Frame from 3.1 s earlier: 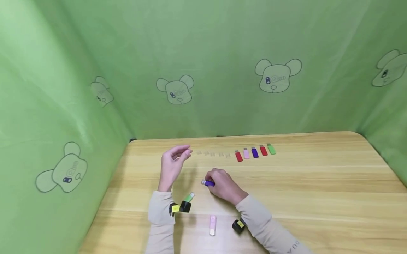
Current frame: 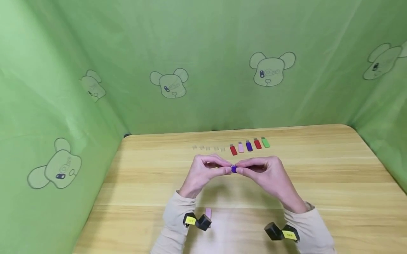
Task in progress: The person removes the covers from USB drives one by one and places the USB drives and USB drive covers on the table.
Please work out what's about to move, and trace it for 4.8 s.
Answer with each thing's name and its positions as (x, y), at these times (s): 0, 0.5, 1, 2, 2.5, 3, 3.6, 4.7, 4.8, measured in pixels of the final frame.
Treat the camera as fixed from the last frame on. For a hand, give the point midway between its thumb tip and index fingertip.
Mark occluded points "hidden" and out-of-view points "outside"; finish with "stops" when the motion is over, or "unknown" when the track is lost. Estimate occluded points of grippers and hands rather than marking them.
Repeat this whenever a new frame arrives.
purple USB drive: (235, 169) (234, 171) (235, 171) (235, 172) (241, 171) (238, 172) (245, 168) (273, 142) (274, 142)
clear USB cover: (230, 169) (229, 170) (230, 170) (229, 170) (233, 170) (230, 172) (221, 167) (185, 148) (186, 147)
left hand: (240, 166) (238, 167) (239, 169) (237, 168) (243, 170) (239, 171) (228, 168) (195, 148) (196, 147)
right hand: (245, 167) (244, 168) (245, 169) (244, 170) (250, 168) (247, 170) (256, 166) (283, 139) (283, 139)

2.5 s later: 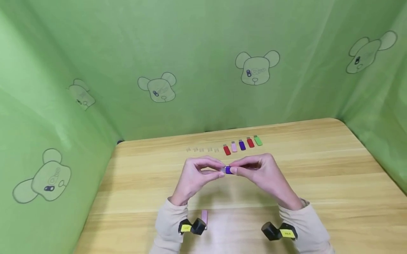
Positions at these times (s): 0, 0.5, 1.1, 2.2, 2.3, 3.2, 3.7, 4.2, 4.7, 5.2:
purple USB drive: (229, 170) (226, 172) (233, 167) (265, 140) stops
pink USB drive: (205, 217) (205, 217) (205, 217) (205, 217) (205, 217) (205, 217) (205, 221) (217, 198) (223, 177) (220, 172)
clear USB cover: (223, 170) (221, 172) (211, 167) (178, 151) stops
clear USB cover: (204, 226) (204, 226) (204, 226) (204, 226) (204, 226) (204, 226) (204, 227) (210, 199) (218, 176) (216, 172)
left hand: (234, 169) (230, 171) (220, 168) (188, 151) (189, 149) (190, 143) (176, 144) (197, 161) (229, 173) (226, 168)
right hand: (240, 167) (238, 169) (247, 165) (275, 136) (275, 136) (217, 200) (213, 220) (222, 198) (232, 174) (229, 172)

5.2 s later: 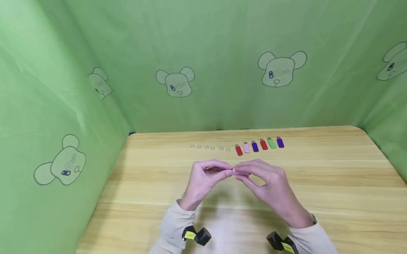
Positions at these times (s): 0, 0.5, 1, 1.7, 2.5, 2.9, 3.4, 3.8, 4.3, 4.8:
pink USB drive: (236, 173) (235, 173) (233, 172) (259, 160) (294, 141) (288, 141) (288, 141) (289, 142) stops
clear USB cover: (231, 172) (231, 173) (228, 171) (201, 158) (196, 158) (192, 157) (185, 145) stops
left hand: (241, 169) (241, 171) (237, 170) (209, 157) (206, 158) (202, 157) (195, 146) (199, 146) (197, 142) (188, 147)
right hand: (244, 173) (244, 175) (243, 173) (269, 162) (301, 140) (297, 140) (297, 138) (284, 139) (251, 155) (197, 194)

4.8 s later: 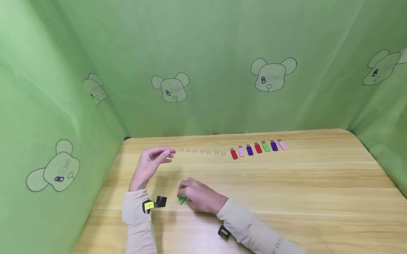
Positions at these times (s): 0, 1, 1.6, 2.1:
green USB drive: (182, 199) (230, 166) stops
left hand: (183, 151) (222, 165) (235, 163) (235, 165)
right hand: (193, 198) (238, 166) stops

